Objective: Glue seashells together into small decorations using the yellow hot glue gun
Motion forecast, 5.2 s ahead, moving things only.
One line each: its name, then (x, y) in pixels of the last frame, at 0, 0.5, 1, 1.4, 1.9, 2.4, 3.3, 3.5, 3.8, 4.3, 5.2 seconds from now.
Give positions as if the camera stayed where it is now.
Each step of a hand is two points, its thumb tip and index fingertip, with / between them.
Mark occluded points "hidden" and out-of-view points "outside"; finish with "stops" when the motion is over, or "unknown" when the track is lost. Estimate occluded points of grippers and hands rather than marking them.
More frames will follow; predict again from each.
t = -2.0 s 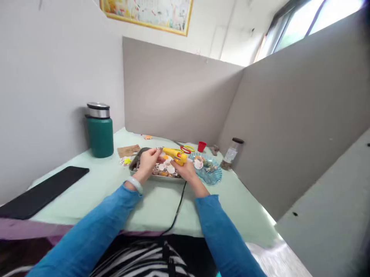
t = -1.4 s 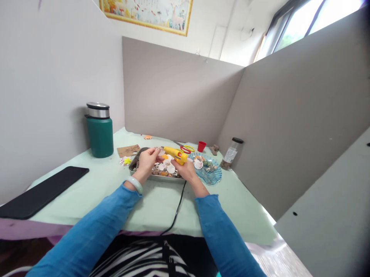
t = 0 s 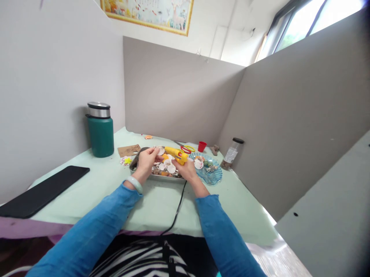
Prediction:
yellow hot glue gun: (177, 155) (176, 155) (179, 153) (178, 154) (176, 155) (180, 153) (187, 148) stops
white speckled seashell decoration: (160, 151) (161, 152) (160, 151) (160, 150) (161, 152) (165, 152) (171, 154) (171, 154) (170, 153) (171, 156) (171, 156)
left hand: (162, 147)/(160, 152) (165, 150)/(163, 153) (162, 148)/(160, 152) (162, 148)/(161, 152) (164, 148)/(162, 153) (167, 150)/(165, 155) (172, 156)/(172, 153) (170, 152)/(169, 155) stops

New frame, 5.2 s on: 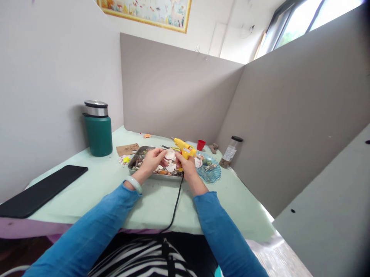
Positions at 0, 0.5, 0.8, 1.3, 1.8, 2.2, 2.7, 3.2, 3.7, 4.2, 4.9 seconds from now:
left hand: (170, 151)/(167, 155) (172, 154)/(170, 158) (171, 154)/(170, 154) (172, 160)/(171, 156) (172, 159)/(171, 157) (172, 158)/(170, 154) (172, 157)/(169, 157) (172, 157)/(168, 159) (171, 158)/(168, 160) (171, 158)/(169, 160) (170, 153)/(167, 156)

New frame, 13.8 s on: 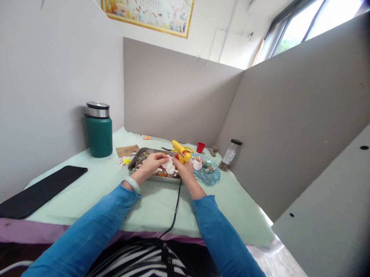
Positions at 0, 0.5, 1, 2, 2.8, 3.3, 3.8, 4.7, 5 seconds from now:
white speckled seashell decoration: (168, 162) (168, 163) (170, 161) (161, 154) (162, 153) (158, 153) (157, 154) stops
left hand: (171, 160)/(169, 160) (171, 161)/(169, 161) (173, 162)/(169, 160) (169, 153)/(163, 157) (165, 152)/(160, 157) (159, 150)/(154, 156) (158, 149)/(154, 155) stops
right hand: (173, 158)/(174, 156) (173, 158)/(174, 156) (176, 157)/(177, 155) (176, 154)/(175, 158) (176, 157)/(176, 163) (174, 159)/(176, 165) (173, 159)/(177, 166) (172, 160)/(177, 167) (172, 161)/(177, 169)

